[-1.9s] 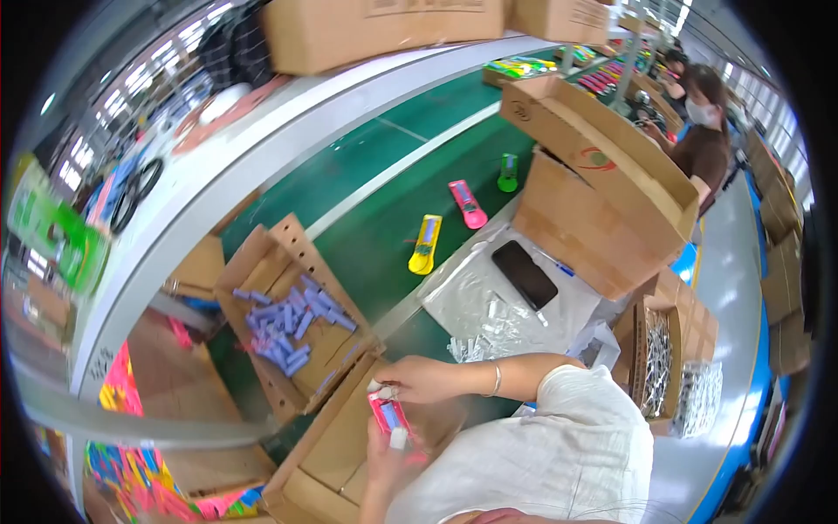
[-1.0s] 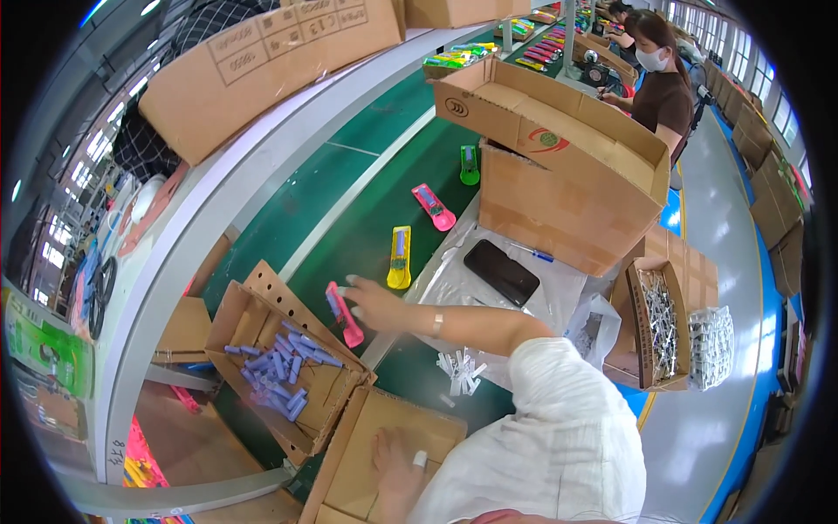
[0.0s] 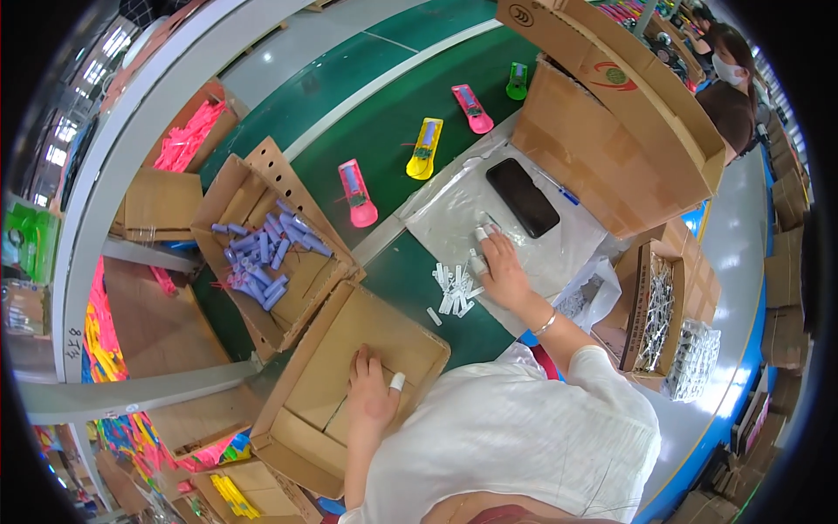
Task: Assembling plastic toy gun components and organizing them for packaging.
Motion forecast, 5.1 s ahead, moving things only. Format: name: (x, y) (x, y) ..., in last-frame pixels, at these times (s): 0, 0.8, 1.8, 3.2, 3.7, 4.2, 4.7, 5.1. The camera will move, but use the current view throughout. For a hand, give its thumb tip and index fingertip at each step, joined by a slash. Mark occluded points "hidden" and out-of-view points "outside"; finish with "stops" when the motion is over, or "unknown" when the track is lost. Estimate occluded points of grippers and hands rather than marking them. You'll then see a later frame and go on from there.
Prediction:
bunch of small white plastic pieces: (457, 288) (419, 297) (426, 287) (411, 283) (414, 295) (409, 305) (409, 309) (418, 306)
left hand: (397, 380)/(375, 354) (399, 379)/(382, 355) (377, 367)/(368, 352) (321, 325)/(316, 315) (329, 333)/(328, 325) (346, 347)/(337, 337) (364, 345)/(356, 338) (371, 342)/(362, 335)
right hand: (483, 265)/(484, 239) (445, 321)/(424, 296) (420, 307)/(411, 280) (397, 286)/(390, 269) (403, 302)/(394, 275) (413, 320)/(402, 302) (431, 308)/(420, 289) (439, 299)/(427, 285)

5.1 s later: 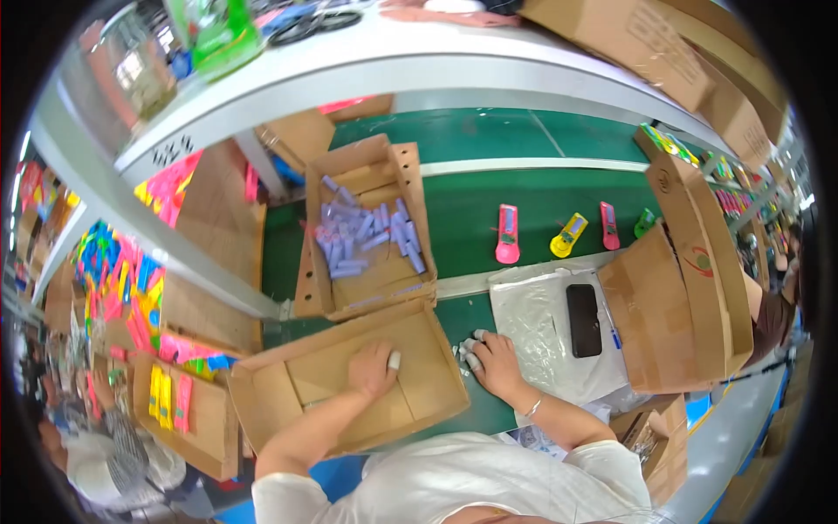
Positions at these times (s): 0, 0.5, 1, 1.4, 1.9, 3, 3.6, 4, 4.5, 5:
left hand: (392, 362)/(388, 352) (394, 362)/(376, 347) (389, 363)/(381, 350) (389, 362)/(379, 348) (389, 365)/(383, 350) (383, 370)/(376, 353) stops
right hand: (470, 362)/(469, 345) (451, 373)/(452, 349) (451, 365)/(448, 352) (451, 364)/(448, 353) (451, 365)/(449, 354) (451, 367)/(448, 353) (452, 364)/(449, 348) (449, 375)/(448, 356) (450, 380)/(454, 365) (451, 375)/(454, 355)

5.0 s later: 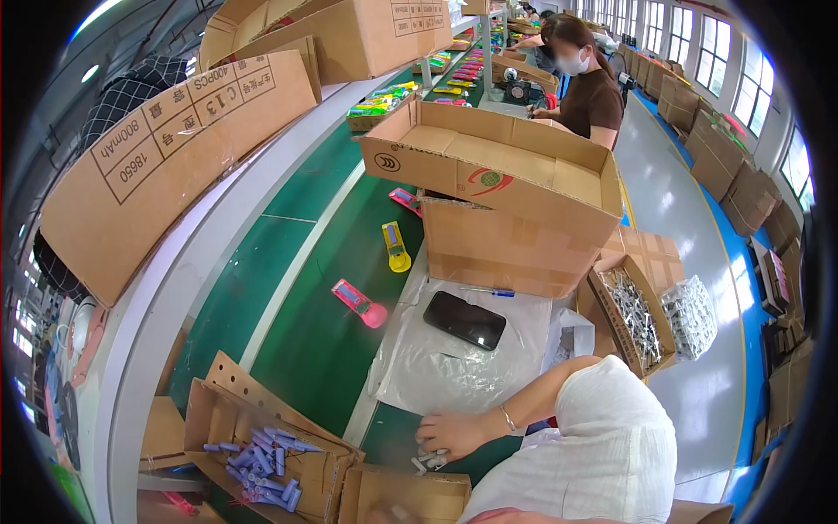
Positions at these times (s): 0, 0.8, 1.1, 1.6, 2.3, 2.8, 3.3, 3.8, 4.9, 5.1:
yellow plastic toy shell: hidden outside outside outside outside outside outside (378, 502) (365, 503) (365, 503)
bunch of small white plastic pieces: (429, 458) (442, 447) stops
left hand: (403, 511)/(381, 504) (396, 490)/(387, 489) outside outside unknown
right hand: (442, 461)/(424, 450) (438, 425)/(435, 417) (431, 395)/(428, 397) (435, 388)/(431, 389) (438, 375)/(439, 370) (438, 391)/(431, 383) (438, 405)/(431, 404) (437, 409)/(431, 412) (372, 519)/(371, 506) outside/(383, 522)

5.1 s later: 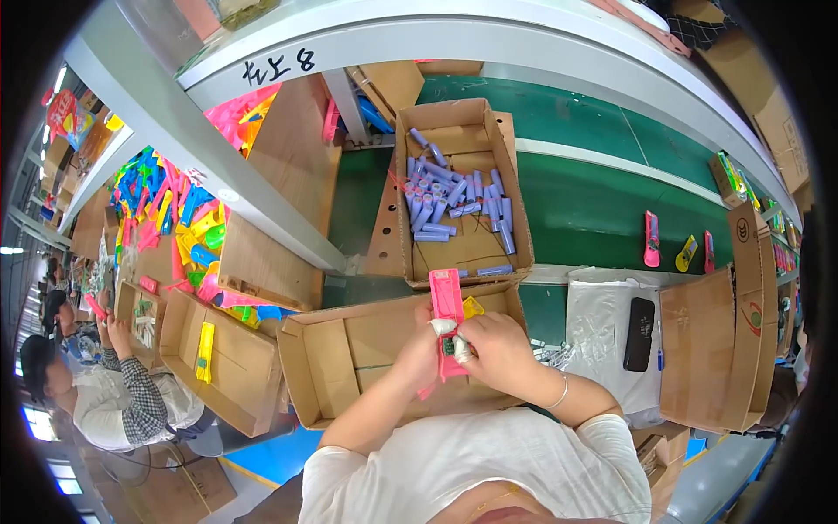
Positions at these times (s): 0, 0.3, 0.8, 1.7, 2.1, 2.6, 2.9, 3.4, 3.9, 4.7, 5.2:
pink plastic toy shell: (448, 322) (436, 329) (452, 331) (475, 338) (483, 335) (471, 345) (479, 349) (489, 353) (560, 289) (599, 249) (599, 249)
pink plastic toy shell: (429, 385) (429, 385) (429, 385) (429, 385) (429, 385) hidden hidden hidden (462, 360) (482, 362) (465, 335)
purple battery with wires: hidden hidden (446, 206) (478, 317) (486, 318) (479, 328) (486, 339) (500, 350) (577, 279) (608, 244) (608, 244)
left hand: (450, 324)/(444, 300) (444, 327)/(435, 307) (460, 339)/(445, 309) (446, 334)/(443, 317) (454, 335)/(455, 320) (466, 345)/(464, 323) (477, 357)/(476, 333) (485, 368)/(485, 342) (459, 348)/(456, 318) (483, 374)/(475, 346) (467, 355)/(462, 321)
right hand: (462, 352)/(465, 338) (454, 328)/(461, 316) (446, 216)/(453, 197) (475, 355)/(480, 344) (537, 348)/(538, 343) (545, 345)/(544, 341) (545, 324)/(544, 311) (507, 336)/(513, 328) (588, 261)/(586, 252) (478, 343)/(473, 322) (476, 326)/(480, 321)

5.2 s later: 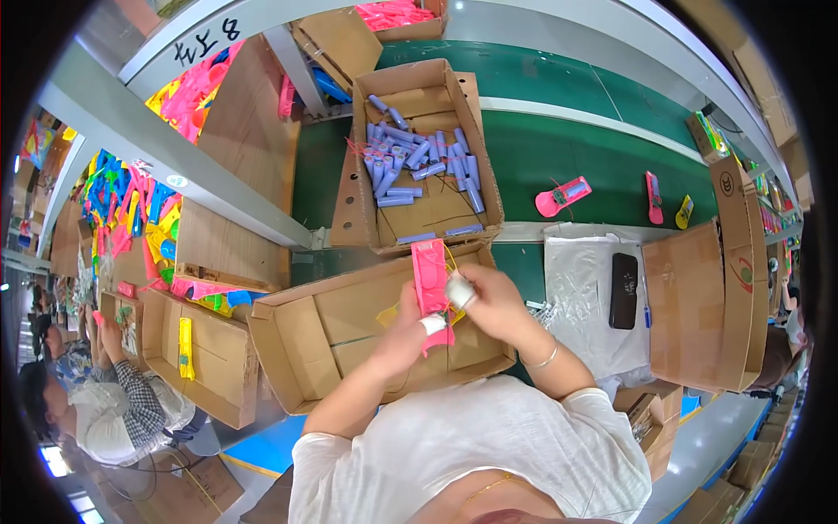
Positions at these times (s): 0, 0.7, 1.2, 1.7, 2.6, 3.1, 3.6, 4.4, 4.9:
pink plastic toy shell: (432, 295) (427, 305) (437, 298) (437, 296) (430, 303) (429, 304) (455, 314) stops
purple battery with wires: hidden hidden (395, 200) (417, 222) (431, 287) (431, 288) (463, 305) (463, 306) (470, 308)
left hand: (443, 317)/(435, 282) (430, 305)/(426, 286) (445, 313)/(433, 279) (444, 317)/(429, 273) (434, 310)/(424, 281) (427, 305)/(431, 285) (458, 324)/(461, 301) (459, 328)/(457, 299) (462, 327)/(466, 304)
right hand: (449, 287)/(454, 281) (440, 335)/(447, 322) (410, 205)/(410, 193) (437, 244)/(440, 223) (455, 324)/(461, 314) (544, 310)/(535, 298) (493, 300)/(489, 286) (485, 292)/(490, 286) (485, 281)/(491, 265)

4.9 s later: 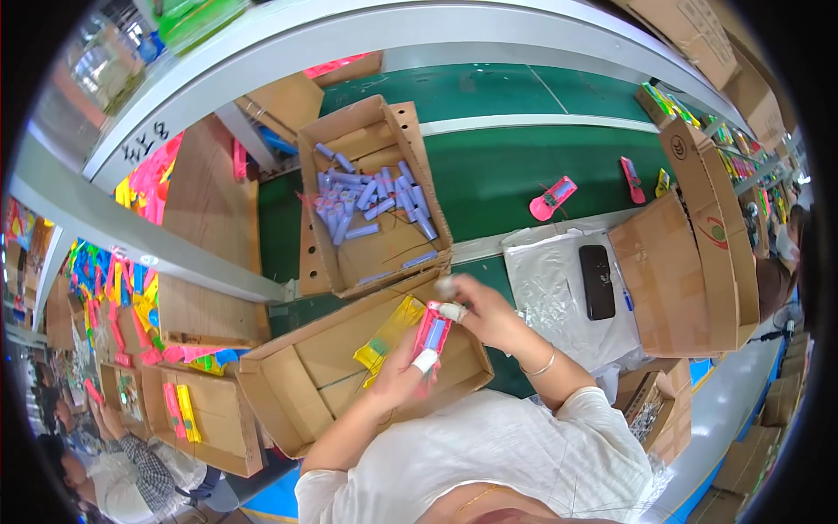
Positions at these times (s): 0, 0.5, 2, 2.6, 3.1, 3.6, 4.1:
pink plastic toy shell: (429, 342) (508, 207) (520, 204) stops
purple battery with wires: (435, 334) (519, 197) (530, 195) stops
purple battery with wires: hidden hidden (353, 235) (351, 225) (400, 313) (395, 320) (403, 322)
left hand: (433, 353)/(435, 330) (385, 349)/(375, 323) (389, 328)/(378, 304) (411, 345)/(400, 314) (418, 349)/(400, 317) (396, 341)/(394, 321) (403, 342)/(407, 328)
right hand: (446, 306)/(451, 289) (533, 183)/(534, 177) (371, 269)/(373, 263) (357, 235)/(353, 215) (423, 352)/(413, 342) (427, 350)/(427, 341) (496, 316)/(511, 316)

